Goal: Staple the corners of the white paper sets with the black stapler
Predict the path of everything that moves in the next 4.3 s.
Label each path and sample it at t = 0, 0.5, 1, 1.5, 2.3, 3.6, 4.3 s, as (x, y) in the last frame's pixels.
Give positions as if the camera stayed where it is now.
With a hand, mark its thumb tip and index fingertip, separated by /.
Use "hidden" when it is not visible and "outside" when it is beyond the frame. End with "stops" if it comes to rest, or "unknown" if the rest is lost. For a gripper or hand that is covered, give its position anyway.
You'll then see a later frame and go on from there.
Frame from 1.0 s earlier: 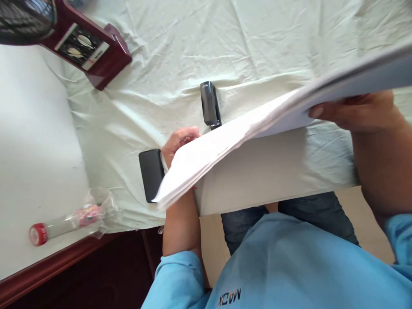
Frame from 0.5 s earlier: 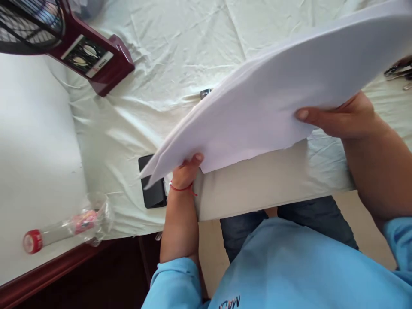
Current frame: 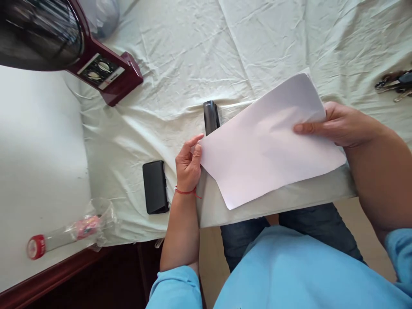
stack of white paper sheets: (270, 144) (268, 155) (274, 139) (265, 128) (270, 139) (286, 148) (291, 147)
left hand: (201, 145)/(201, 135) (206, 147)/(211, 144) (208, 156)/(201, 138) unknown
right hand: (300, 132)/(295, 135) (295, 116)/(290, 120) (331, 95)/(320, 90) (323, 119)/(317, 103) (303, 106)/(306, 116) (308, 106)/(306, 102) (310, 105)/(307, 104)

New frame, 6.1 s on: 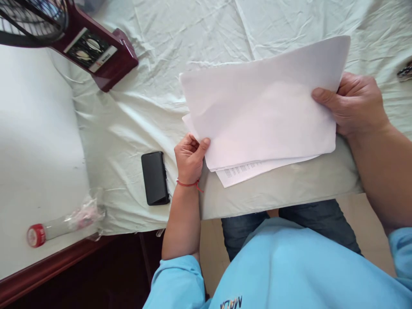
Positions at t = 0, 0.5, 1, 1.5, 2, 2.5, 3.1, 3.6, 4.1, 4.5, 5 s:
stack of white paper sheets: (264, 112) (264, 110) (264, 111) (263, 113) (262, 117) (263, 119) (260, 125) (271, 105) (271, 116) (264, 105) (274, 129)
left hand: (210, 138)/(203, 145) (195, 131)/(198, 147) (191, 130)/(193, 148) (194, 132)/(191, 148) (192, 130)/(183, 127) (188, 130)/(192, 130) (200, 138)/(190, 141) (206, 136)/(205, 137) (205, 146)/(203, 136) (202, 157)/(188, 136) (202, 153)/(197, 137)
right hand: (318, 93)/(310, 84) (316, 92)/(309, 85) (317, 96)/(309, 92) (317, 98)/(309, 91) (315, 106)/(308, 103) (313, 111)/(307, 96) (318, 109)/(306, 105) (328, 88)/(324, 82) (320, 105)/(315, 95) (311, 129)/(307, 110) (321, 123)/(311, 108)

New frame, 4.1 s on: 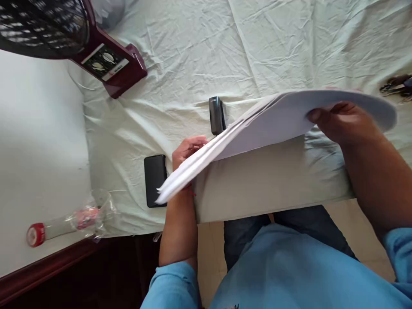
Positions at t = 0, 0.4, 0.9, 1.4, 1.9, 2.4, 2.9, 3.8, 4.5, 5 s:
stack of white paper sheets: (267, 124) (261, 115) (269, 136) (269, 125) (271, 154) (277, 153) (285, 150) (293, 146) (269, 127) (258, 128)
left hand: (206, 150)/(204, 142) (203, 161)/(191, 141) (203, 157)/(199, 142) (185, 143)/(196, 152) (211, 146)/(212, 147) (209, 144)/(207, 138) (211, 142)/(211, 129) (215, 146)/(218, 131) unknown
right hand: (310, 115)/(306, 106) (302, 136)/(300, 120) (310, 131)/(303, 118) (305, 114)/(305, 114) (299, 113)/(296, 117) (304, 112)/(300, 112) (309, 107)/(309, 109) (315, 104)/(313, 104) (314, 97)/(308, 94) (303, 115)/(298, 110)

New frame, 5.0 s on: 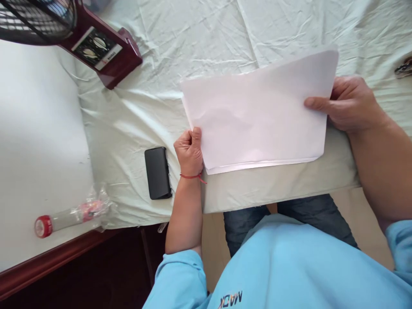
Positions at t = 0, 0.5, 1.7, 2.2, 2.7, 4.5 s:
stack of white paper sheets: (261, 116) (265, 110) (267, 106) (265, 122) (263, 127) (276, 155)
left hand: (196, 127)/(194, 147) (201, 128)/(199, 146) (201, 126)/(202, 141) (193, 124)/(199, 137) (188, 126)/(196, 138) (213, 147)/(207, 132)
right hand: (310, 99)/(304, 96) (314, 90)/(309, 81) unknown

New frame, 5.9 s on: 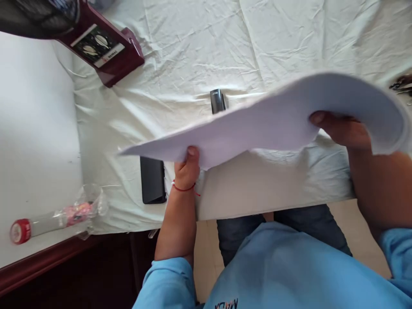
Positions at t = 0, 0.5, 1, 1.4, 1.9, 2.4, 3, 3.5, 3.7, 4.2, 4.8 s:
stack of white paper sheets: hidden (272, 124) (279, 131) (285, 149) (288, 144) (290, 140) (288, 141) (290, 138) (289, 138) (296, 148) (275, 120)
black stapler: (218, 102) (218, 102) (218, 102) (218, 102) (218, 102) (218, 102) (216, 113) (209, 116) (208, 116) (210, 116) hidden

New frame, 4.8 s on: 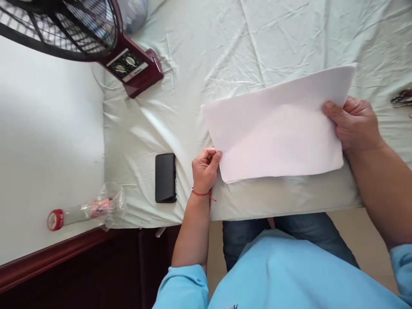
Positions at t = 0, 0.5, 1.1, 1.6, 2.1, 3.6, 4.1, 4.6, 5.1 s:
stack of white paper sheets: (278, 129) (273, 131) (274, 123) (274, 115) (272, 111) (274, 117) (282, 107) (280, 99) (280, 102)
left hand: (223, 151)/(218, 158) (223, 150)/(212, 162) (213, 150)/(211, 160) (217, 152)/(215, 156) (217, 150)/(217, 145) (218, 142)/(212, 137) (221, 152)/(213, 144) unknown
right hand: (326, 104)/(318, 102) (315, 110)/(308, 111) (317, 107)/(311, 107) (323, 104)/(317, 105) (323, 107)/(318, 103) (339, 106)/(335, 105) (316, 123)/(317, 92) (307, 127)/(302, 108) (306, 128)/(307, 122)

